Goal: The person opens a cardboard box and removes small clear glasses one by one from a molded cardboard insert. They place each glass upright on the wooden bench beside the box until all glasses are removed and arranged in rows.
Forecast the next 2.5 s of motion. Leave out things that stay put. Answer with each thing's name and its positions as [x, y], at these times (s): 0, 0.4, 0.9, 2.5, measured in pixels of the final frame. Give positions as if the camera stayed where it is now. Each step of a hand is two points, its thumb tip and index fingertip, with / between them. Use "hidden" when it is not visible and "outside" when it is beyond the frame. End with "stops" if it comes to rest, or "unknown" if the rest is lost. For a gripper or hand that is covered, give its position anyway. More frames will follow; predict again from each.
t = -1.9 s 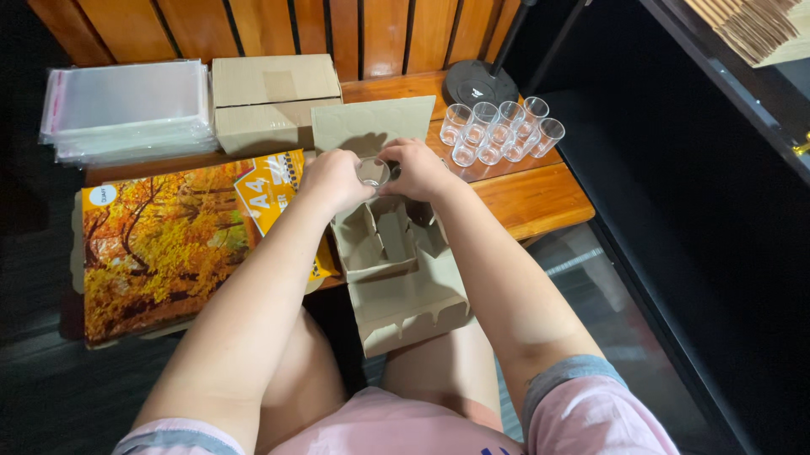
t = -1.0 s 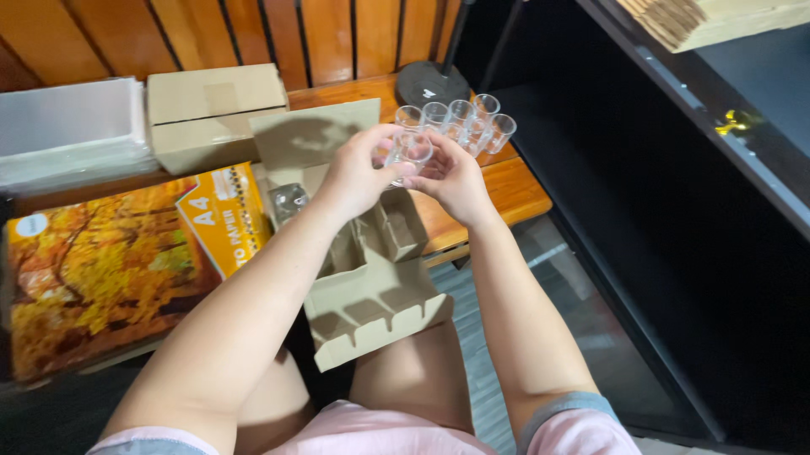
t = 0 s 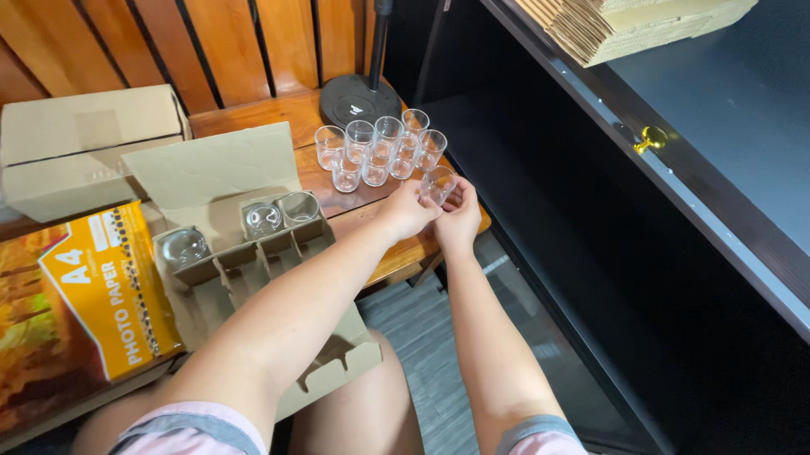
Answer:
small clear glass: [438, 186] [443, 173] [445, 172] [398, 191]
left hand: [442, 208]/[434, 191] [449, 195]/[438, 181] [457, 199]/[438, 179] [192, 432]/[196, 409]
right hand: [419, 201]/[452, 178] [425, 186]/[458, 167] [426, 186]/[461, 164] [404, 210]/[400, 215]

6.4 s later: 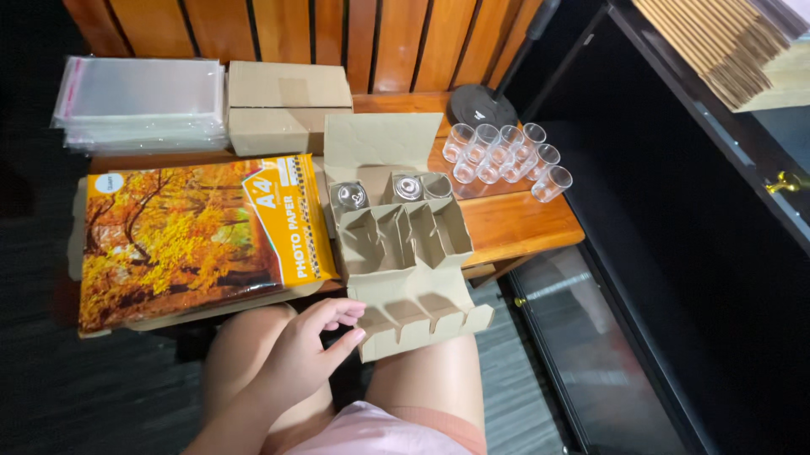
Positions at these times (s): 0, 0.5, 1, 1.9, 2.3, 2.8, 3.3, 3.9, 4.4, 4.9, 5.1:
small clear glass: [437, 188] [437, 188] [437, 188] [438, 188] [438, 186] [436, 185] [437, 184] [477, 172] [513, 203] [533, 188] [534, 188]
left hand: [360, 340]/[366, 316] [363, 336]/[365, 314] [363, 323]/[353, 329] [427, 204]/[425, 190] [428, 205]/[425, 189] [431, 203]/[426, 190] [433, 199]/[429, 186] [469, 197]/[466, 164] [510, 224]/[515, 188] [540, 207]/[526, 184] [540, 206]/[528, 183]

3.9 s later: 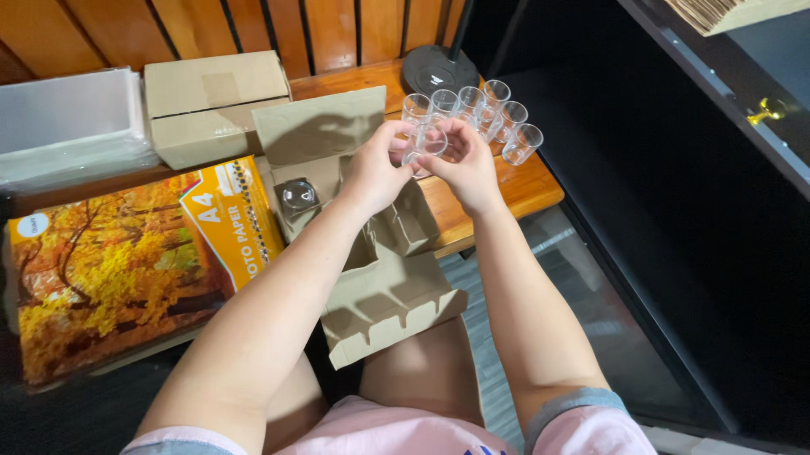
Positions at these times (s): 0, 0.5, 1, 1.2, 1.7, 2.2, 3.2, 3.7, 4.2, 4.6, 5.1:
small clear glass: [427, 145] [474, 172] [496, 150] stops
small clear glass: [359, 176] [359, 176] [359, 176] [359, 176] [359, 176] [359, 176] [360, 174] [360, 175] [359, 174] [362, 169] [382, 139]
left hand: [422, 174]/[413, 138] [474, 194]/[474, 154] [506, 170]/[490, 147] [506, 169]/[492, 145] [516, 168]/[494, 140] [510, 184]/[492, 158] [350, 189]/[350, 169] [351, 194]/[352, 175] [349, 192]/[352, 175] [352, 191]/[350, 170] [369, 164]/[355, 146]
right hand: [417, 167]/[440, 135] [467, 195]/[492, 153] [482, 171]/[510, 150] [486, 167]/[513, 150] [490, 167]/[513, 151] [511, 172]/[521, 165] [350, 195]/[361, 162] [346, 198]/[360, 164] [343, 201]/[353, 169] [348, 194]/[361, 160] [378, 158]/[395, 129]

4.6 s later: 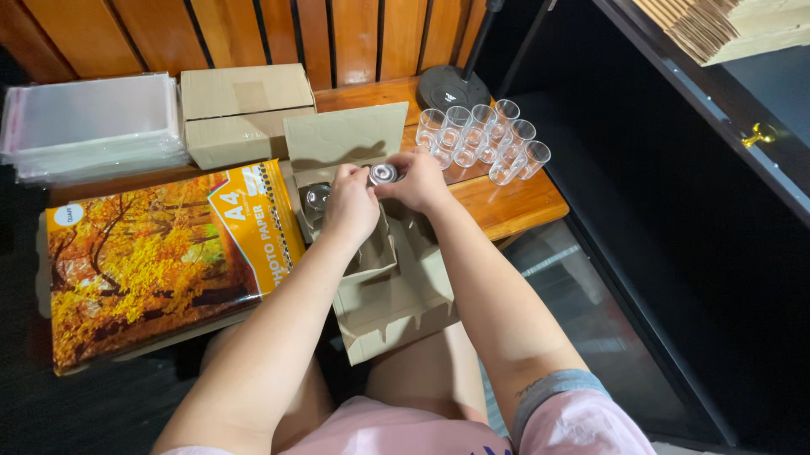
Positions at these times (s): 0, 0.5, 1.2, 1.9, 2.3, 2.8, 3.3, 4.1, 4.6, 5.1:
small clear glass: [383, 174] [405, 147] [462, 177] [486, 164] [486, 163] [487, 163] [485, 169] stops
left hand: [373, 194]/[372, 175] [394, 169]/[381, 152] [476, 188]/[462, 175] [499, 189]/[480, 174] [494, 185]/[476, 169] [501, 184]/[479, 167] [458, 233]/[458, 212] [354, 350]/[366, 345] [365, 282]/[346, 247] [352, 249]/[341, 248]
right hand: [371, 197]/[383, 166] [403, 163]/[420, 137] [463, 194]/[490, 171] [477, 186]/[500, 167] [481, 184]/[501, 171] [481, 184]/[501, 176] [507, 214]/[513, 215] [471, 319]/[470, 304] [432, 247]/[438, 225] [419, 224]/[419, 220]

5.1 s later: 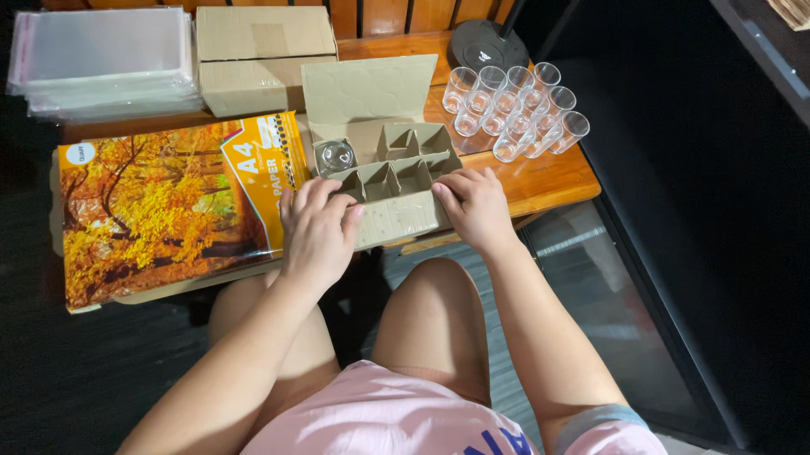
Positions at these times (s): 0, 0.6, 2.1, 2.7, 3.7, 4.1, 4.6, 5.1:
small clear glass: [334, 157] [334, 157] [333, 155] [375, 124] [494, 142] stops
left hand: [363, 214]/[352, 213] [357, 212]/[342, 196] [319, 168]/[325, 161] [348, 129]/[341, 126] [504, 168]/[482, 143] [497, 161]/[481, 135] [493, 161]/[479, 135] [481, 159]/[471, 131]
right hand: [436, 193]/[436, 190] [432, 192]/[438, 185] [335, 178]/[345, 155] [363, 147]/[386, 113] [479, 173]/[513, 150] [481, 158]/[504, 146] [487, 158]/[500, 150] [479, 164]/[502, 161]

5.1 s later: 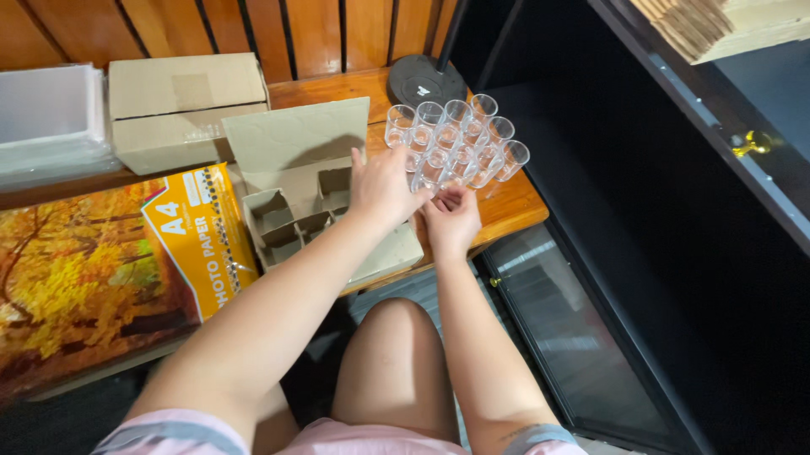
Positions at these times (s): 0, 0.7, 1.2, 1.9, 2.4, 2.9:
cardboard box with dividers: [324, 224] [332, 228] [334, 231] [333, 229] [340, 232] [350, 258]
left hand: [423, 195]/[410, 168] [245, 143]/[250, 124] [272, 222]/[274, 211] [286, 233]/[274, 225] [299, 246]/[276, 194] [301, 293]/[264, 236]
right hand: [424, 198]/[447, 193] [405, 262]/[422, 233] [397, 263]/[420, 232] [411, 266]/[430, 254] [318, 321]/[333, 319] [337, 344]/[358, 343]

